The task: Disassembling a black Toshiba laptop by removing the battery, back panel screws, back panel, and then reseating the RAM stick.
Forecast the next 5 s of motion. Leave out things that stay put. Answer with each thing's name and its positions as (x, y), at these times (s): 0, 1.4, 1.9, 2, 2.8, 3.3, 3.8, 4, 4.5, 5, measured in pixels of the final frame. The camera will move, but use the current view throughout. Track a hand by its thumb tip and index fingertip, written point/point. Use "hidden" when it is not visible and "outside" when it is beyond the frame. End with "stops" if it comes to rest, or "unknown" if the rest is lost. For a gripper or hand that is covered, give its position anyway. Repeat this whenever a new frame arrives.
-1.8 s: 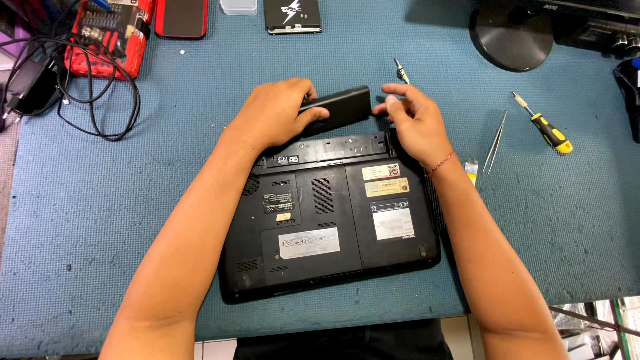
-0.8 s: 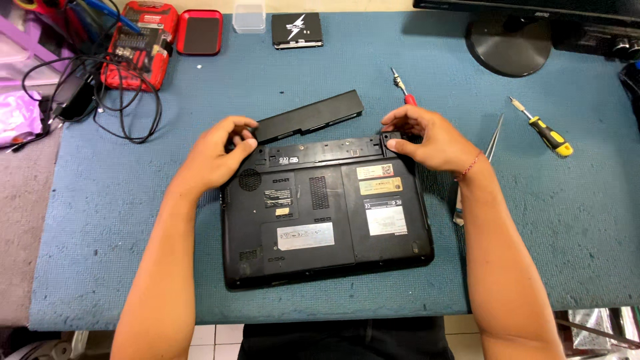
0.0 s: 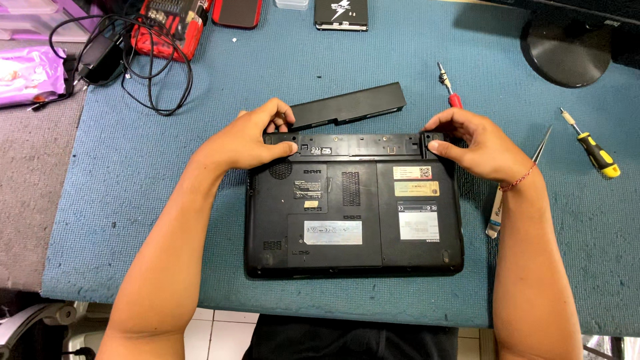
red and black screwdriver: (455, 100) (455, 100) (455, 100) (455, 100) (455, 100) (455, 100) (455, 100) (464, 114) (379, 153) (348, 175)
bunch of small black screws: (443, 78) (443, 78) (443, 78) (443, 78) (443, 78) (443, 78) (443, 78) (438, 92) (353, 127) hidden
left hand: (294, 149)/(291, 128) (290, 149)/(288, 124) (289, 143)/(291, 126) (288, 142)/(290, 126) (297, 141)/(291, 128) (286, 109)/(282, 114) (294, 131)/(290, 123) (291, 128)/(287, 123) (313, 150)/(328, 122) (319, 159)/(324, 157)
right hand: (431, 146)/(427, 129) (430, 146)/(419, 127) (426, 152)/(419, 125) (429, 150)/(416, 124) (438, 149)/(420, 124) (427, 127)/(421, 118) (476, 125)/(479, 118) (469, 133)/(478, 125) (390, 165)/(395, 161) (360, 187)/(367, 180)

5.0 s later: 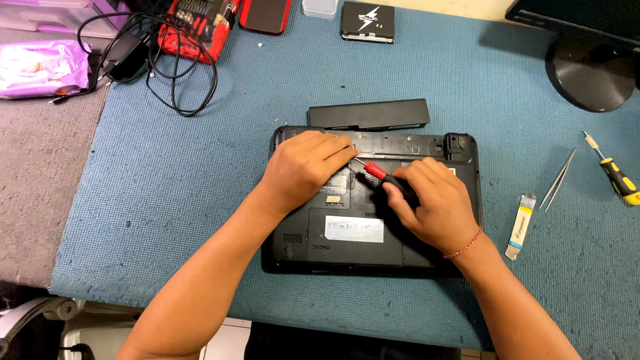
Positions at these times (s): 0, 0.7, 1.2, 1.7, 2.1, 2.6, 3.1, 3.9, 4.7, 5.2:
red and black screwdriver: (375, 171) (378, 169) (374, 173) (378, 171) (409, 142) (412, 152) (420, 161) (416, 162) (426, 125) (407, 96)
left hand: (348, 152)/(353, 151) (335, 137)/(339, 142) (341, 144)/(340, 147) (329, 124)/(334, 133) (303, 65)/(303, 73) (328, 32)/(322, 35) (319, 31)/(322, 23) (300, 24)/(316, 12) (301, 17)/(307, 8) (305, 29)/(309, 20)
right hand: (388, 182)/(394, 177) (394, 180)/(398, 176) (388, 185)/(393, 181) (396, 181)/(394, 179) (426, 162)/(416, 165) (427, 163)/(419, 165) (435, 172)/(426, 169) (430, 170)/(423, 170) (432, 136)/(440, 123) (411, 73)/(416, 63)

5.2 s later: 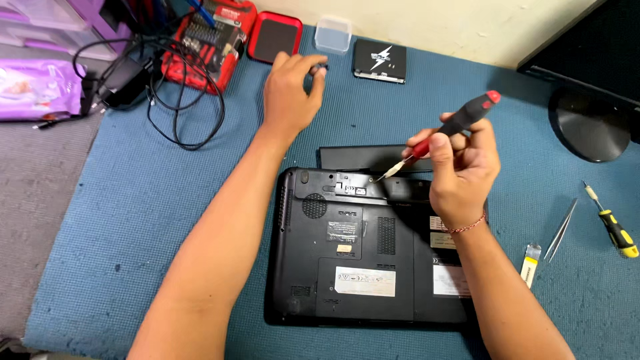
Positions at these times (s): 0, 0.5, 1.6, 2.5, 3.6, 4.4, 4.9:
black Toshiba laptop: (378, 246) (378, 246) (410, 191) (423, 172) (431, 173) stops
red and black screwdriver: (424, 148) (442, 153) (537, 165) (422, 168) (410, 164) (416, 173) (410, 175)
left hand: (320, 69)/(324, 61) (318, 78)/(322, 69) (344, 168)/(329, 128) (333, 148)/(327, 117) (421, 169)/(443, 117) (420, 158)/(430, 168) (418, 153)/(416, 159)
right hand: (436, 135)/(440, 123) (463, 142)/(477, 135) (564, 163)/(539, 164) (429, 166)/(447, 125) (398, 176)/(413, 165) (402, 179)/(400, 181) (392, 199)/(405, 178)

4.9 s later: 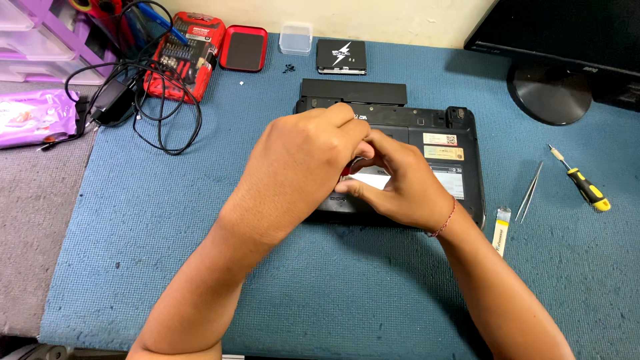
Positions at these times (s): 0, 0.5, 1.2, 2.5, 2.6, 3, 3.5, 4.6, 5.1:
red and black screwdriver: (348, 168) (360, 159) (352, 169) (340, 171) (339, 168) (353, 157) (341, 169) (357, 159) (340, 170)
left hand: (351, 148)/(347, 153) (375, 152)/(343, 161) (359, 152)/(377, 140) (353, 152)/(353, 147) (368, 159)/(339, 145) (391, 153)/(359, 116) (358, 147)/(350, 144) (375, 151)/(348, 145) (331, 155)/(366, 150)
right hand: (336, 192)/(345, 172) (365, 176)/(364, 183) (356, 172)/(349, 160) (352, 172)/(342, 151) (343, 182)/(346, 142) (351, 171)/(360, 152) (346, 174)/(351, 133) (333, 181)/(361, 182) (343, 182)/(337, 148)

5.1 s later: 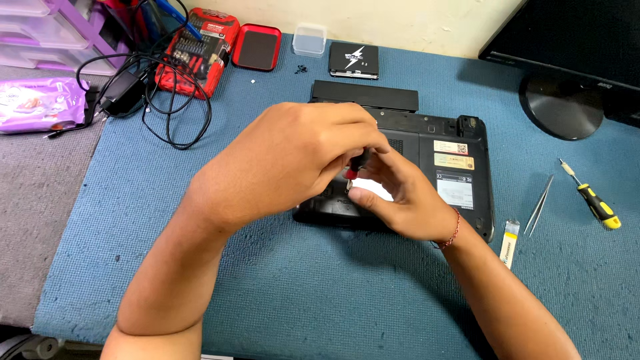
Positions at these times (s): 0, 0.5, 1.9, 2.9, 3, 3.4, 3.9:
red and black screwdriver: (353, 171) (360, 155) (365, 164) (375, 155) (377, 155) (423, 128) (513, 88)
left hand: (347, 155)/(384, 152) (402, 156)/(343, 139) (348, 138)/(348, 129) (364, 162)/(398, 127) (373, 161)/(400, 137) (381, 149)/(391, 113) (354, 126)/(356, 106)
right hand: (354, 185)/(350, 149) (356, 181)/(364, 174) (361, 178)/(361, 153) (364, 173)/(367, 159) (366, 174)/(369, 157) (408, 142)/(447, 131) (514, 75)/(517, 76)

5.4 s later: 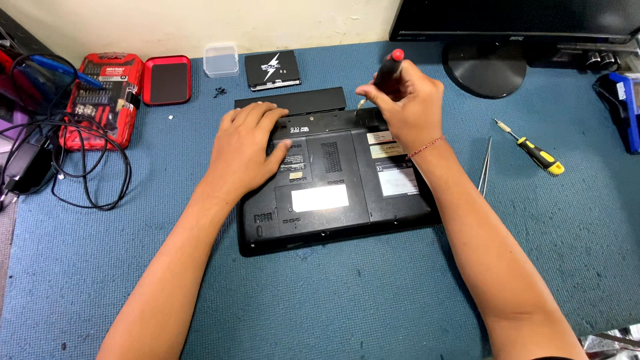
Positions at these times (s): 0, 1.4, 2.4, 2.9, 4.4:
red and black screwdriver: (378, 83) (370, 69) (380, 64) (367, 66) (368, 77)
left hand: (288, 139)/(284, 113) (398, 39)/(369, 46) (401, 41)/(384, 40) (400, 35)/(350, 37) (370, 47)/(404, 19)
right hand: (357, 91)/(378, 83) (374, 86)/(369, 98) (377, 81)/(387, 88) (363, 89)/(365, 84) (372, 72)/(374, 24)

